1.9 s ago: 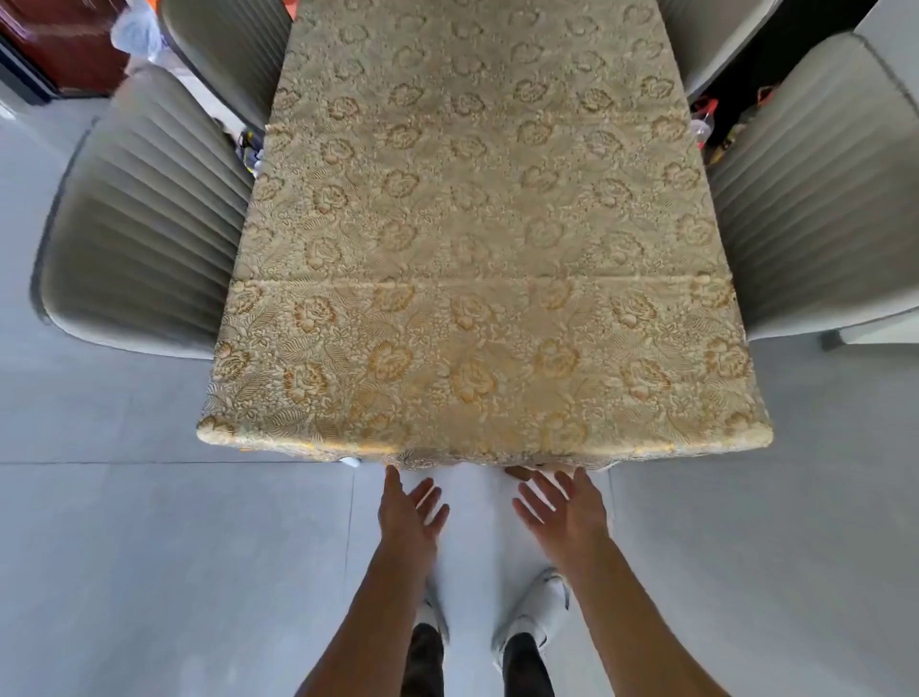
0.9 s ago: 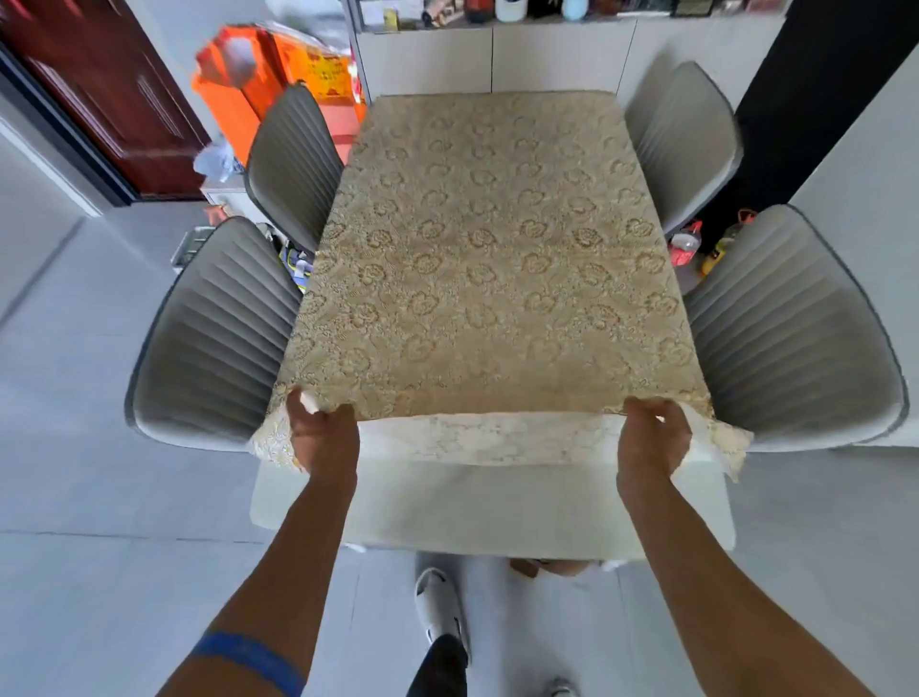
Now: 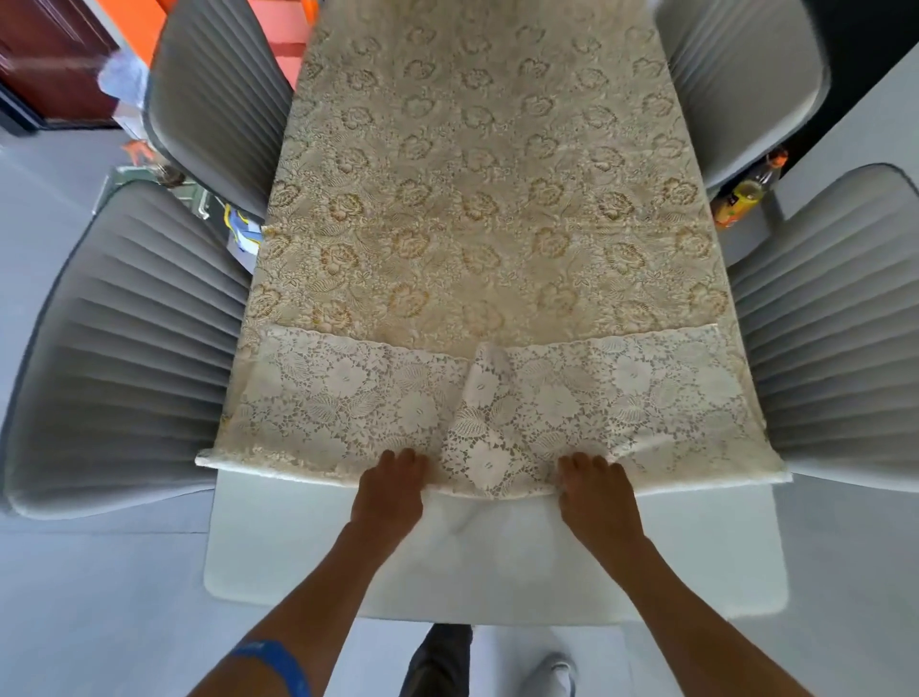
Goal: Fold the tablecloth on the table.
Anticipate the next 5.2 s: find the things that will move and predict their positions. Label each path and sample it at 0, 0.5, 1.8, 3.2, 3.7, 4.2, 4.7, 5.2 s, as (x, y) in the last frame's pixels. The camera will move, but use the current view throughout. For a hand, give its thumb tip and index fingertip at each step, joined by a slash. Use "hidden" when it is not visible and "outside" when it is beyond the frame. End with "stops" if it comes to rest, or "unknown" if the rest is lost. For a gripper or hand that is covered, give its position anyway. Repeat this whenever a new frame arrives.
gold lace tablecloth: (485, 237) (497, 314) (488, 291) (511, 362) (494, 338) (496, 327) (503, 328) (506, 327)
left hand: (403, 500)/(416, 476) (424, 568)/(430, 551) (346, 333)/(351, 324) (380, 630)/(395, 591) (408, 396)/(426, 363) (429, 383)/(416, 340) (414, 363)/(416, 355) (367, 336)/(377, 329)
right hand: (586, 517)/(579, 500) (609, 562)/(593, 543) (658, 319)/(652, 317) (690, 688)/(677, 648) (592, 382)/(581, 359) (594, 379)/(600, 350) (603, 374)/(597, 341) (656, 337)/(641, 339)

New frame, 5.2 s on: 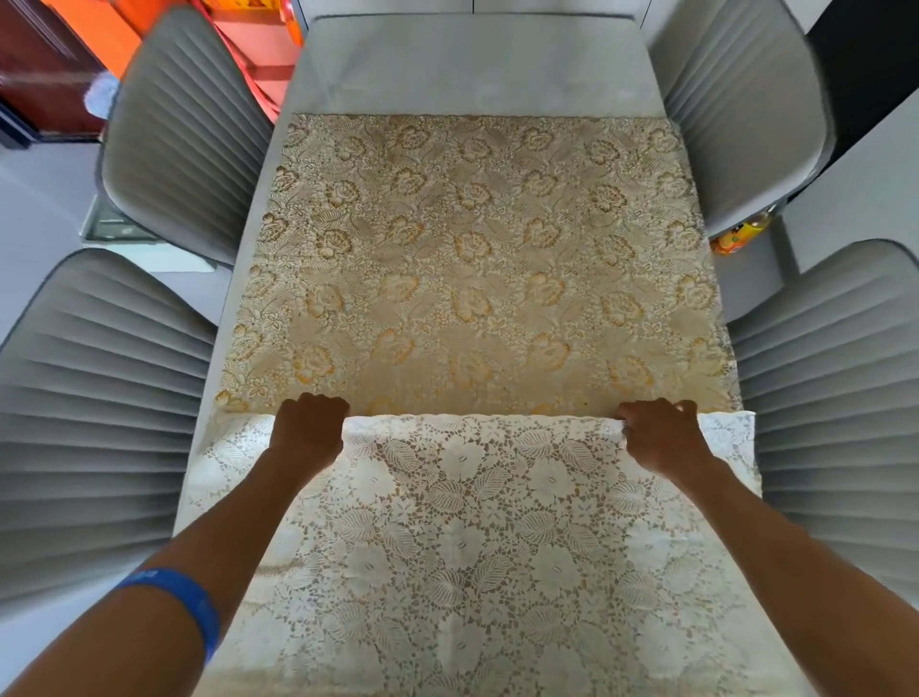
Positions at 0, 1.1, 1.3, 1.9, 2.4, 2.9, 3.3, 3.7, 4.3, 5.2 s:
gold lace tablecloth: (477, 402) (470, 356) (470, 356) (470, 356) (470, 356) (470, 356) (496, 342) (505, 338) (508, 345) (518, 314)
left hand: (325, 418)/(338, 405) (402, 488)/(374, 438) (443, 462)/(414, 402) (840, 657)/(772, 565) (803, 504)/(733, 450) (686, 418)/(621, 386) (654, 369)/(595, 342) (663, 353)/(602, 336) (665, 368)/(605, 339) (628, 281)/(586, 262)
right hand: (637, 422)/(621, 422) (533, 512)/(526, 462) (565, 499)/(565, 438) outside outside (780, 326)/(737, 291) (628, 275)/(604, 255) (611, 284)/(602, 267) (617, 303)/(606, 288) (568, 191)/(576, 196)

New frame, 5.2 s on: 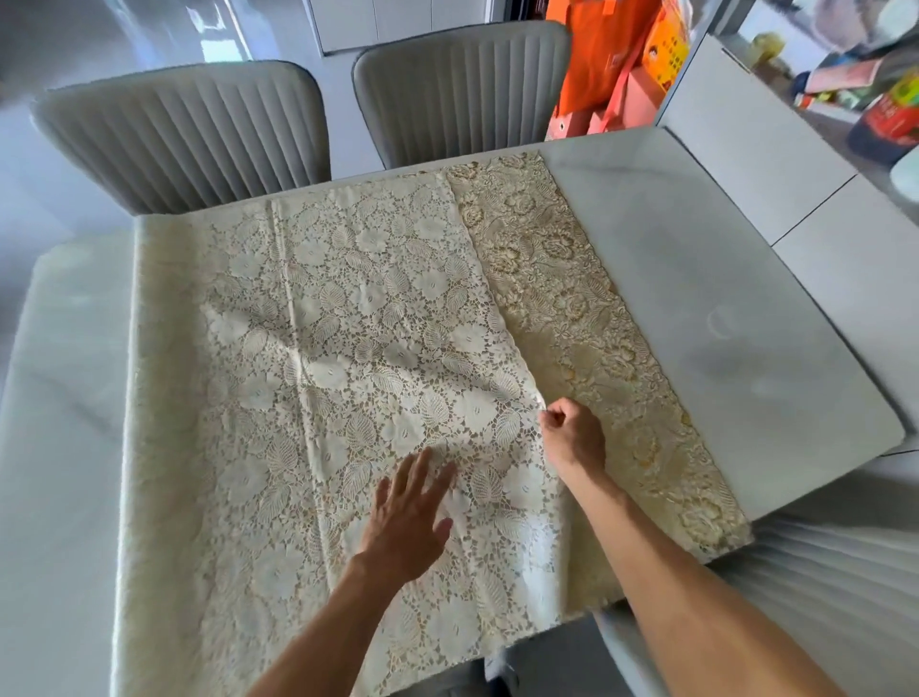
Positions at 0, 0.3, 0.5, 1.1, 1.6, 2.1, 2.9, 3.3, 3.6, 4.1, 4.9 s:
gold lace tablecloth: (385, 402) (408, 395) (412, 390) (424, 382) (420, 380) (428, 383) (441, 376) (458, 385) stops
left hand: (454, 510)/(454, 451) (525, 476)/(526, 419) (546, 471)/(543, 416) (556, 474)/(544, 417) (556, 477)/(546, 418) (582, 471)/(563, 404) (601, 475)/(581, 406) (576, 477)/(560, 432) (399, 568)/(389, 501) (234, 650)/(235, 581) outside
right hand: (550, 408)/(548, 419) (622, 381)/(622, 390) (637, 381)/(641, 389) (650, 437)/(657, 439) (649, 408)/(656, 410) (677, 398)/(681, 407) (698, 401)/(699, 404) (671, 457)/(667, 429) (608, 500)/(608, 452) (345, 650)/(348, 581) outside

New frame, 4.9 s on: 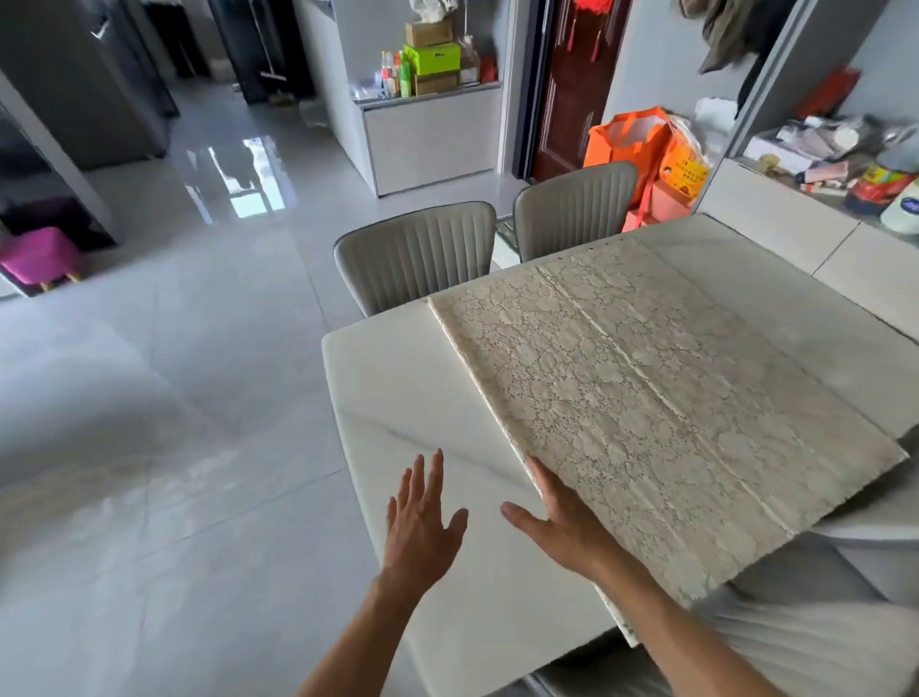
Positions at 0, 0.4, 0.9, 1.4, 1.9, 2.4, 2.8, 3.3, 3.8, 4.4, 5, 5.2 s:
gold lace tablecloth: (646, 395) (646, 395) (646, 395) (646, 395) (646, 395) (615, 385) (615, 388) (592, 384) (481, 441) (488, 447) (495, 460) (493, 460)
left hand: (462, 505)/(430, 446) (360, 445)/(350, 391) (383, 387)/(395, 355) (446, 345)/(464, 332) (439, 355)/(453, 345) (454, 362)/(472, 362) (463, 355)/(469, 356) (429, 330)/(439, 329) (321, 351)/(344, 362) (425, 300)/(441, 305) (481, 298)/(502, 304) (486, 300)/(507, 308)
right hand: (502, 503)/(524, 451) (424, 461)/(470, 439) (426, 394)/(458, 383) (450, 350)/(473, 347) (472, 418)/(501, 422) (553, 554)/(577, 526) (537, 508)/(554, 493) (522, 510)/(538, 500) (408, 560)/(408, 568) (538, 474)/(541, 477) (550, 380)/(567, 372) (525, 345)/(535, 337)

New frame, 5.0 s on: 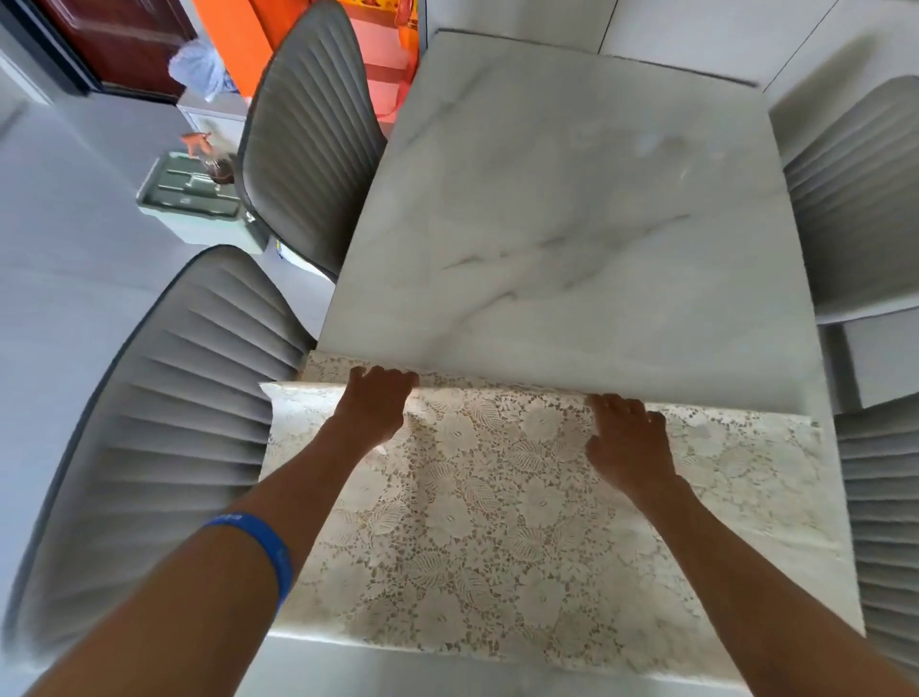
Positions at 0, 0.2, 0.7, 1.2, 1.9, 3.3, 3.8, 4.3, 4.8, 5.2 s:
gold lace tablecloth: (546, 517) (534, 511) (529, 493) (537, 499) outside hidden hidden hidden hidden outside
left hand: (383, 401)/(412, 376) (390, 396)/(423, 374) (339, 389)/(330, 345) (311, 453)/(284, 458) (458, 637)/(471, 621) unknown
right hand: (602, 436)/(594, 399) (509, 409)/(501, 382) (523, 386)/(520, 376) (468, 469)/(446, 425) (542, 585)/(464, 549) unknown

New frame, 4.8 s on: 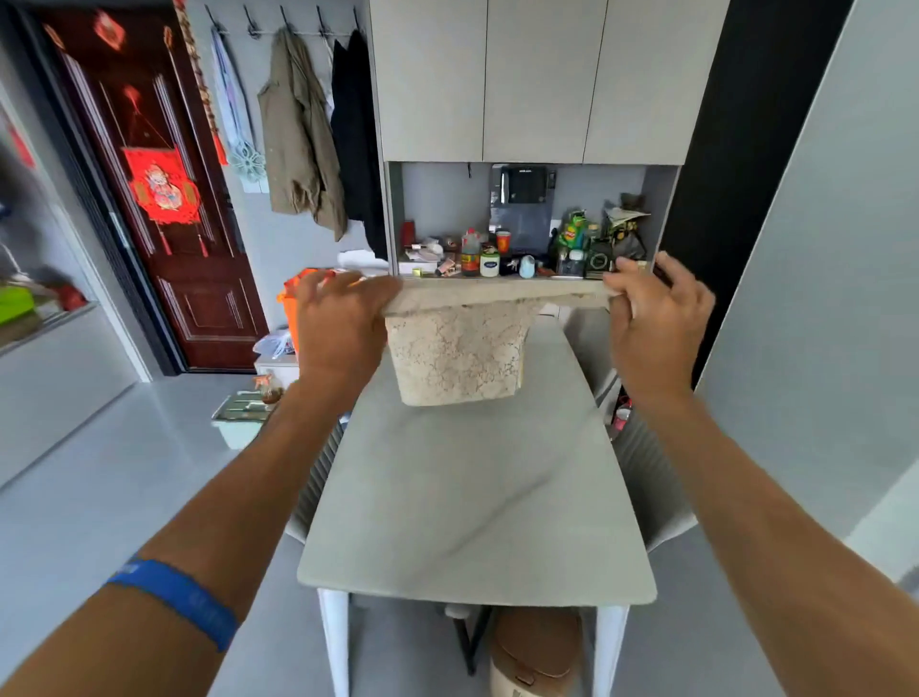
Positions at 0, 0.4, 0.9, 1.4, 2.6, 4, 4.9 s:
gold lace tablecloth: (462, 338) (475, 475) (467, 485) (475, 494) (472, 494) (474, 457) (472, 451)
left hand: (364, 317)/(393, 289) (396, 569)/(412, 563) (397, 534)/(410, 531) (408, 507)/(414, 509) (401, 614)/(418, 562) (412, 491)/(409, 490) (416, 515)/(427, 500)
right hand: (619, 290)/(609, 281) (554, 556)/(547, 555) (551, 529)/(541, 532) (534, 515)/(526, 515) (524, 612)/(521, 563) (531, 472)/(535, 465) (530, 516)/(525, 508)

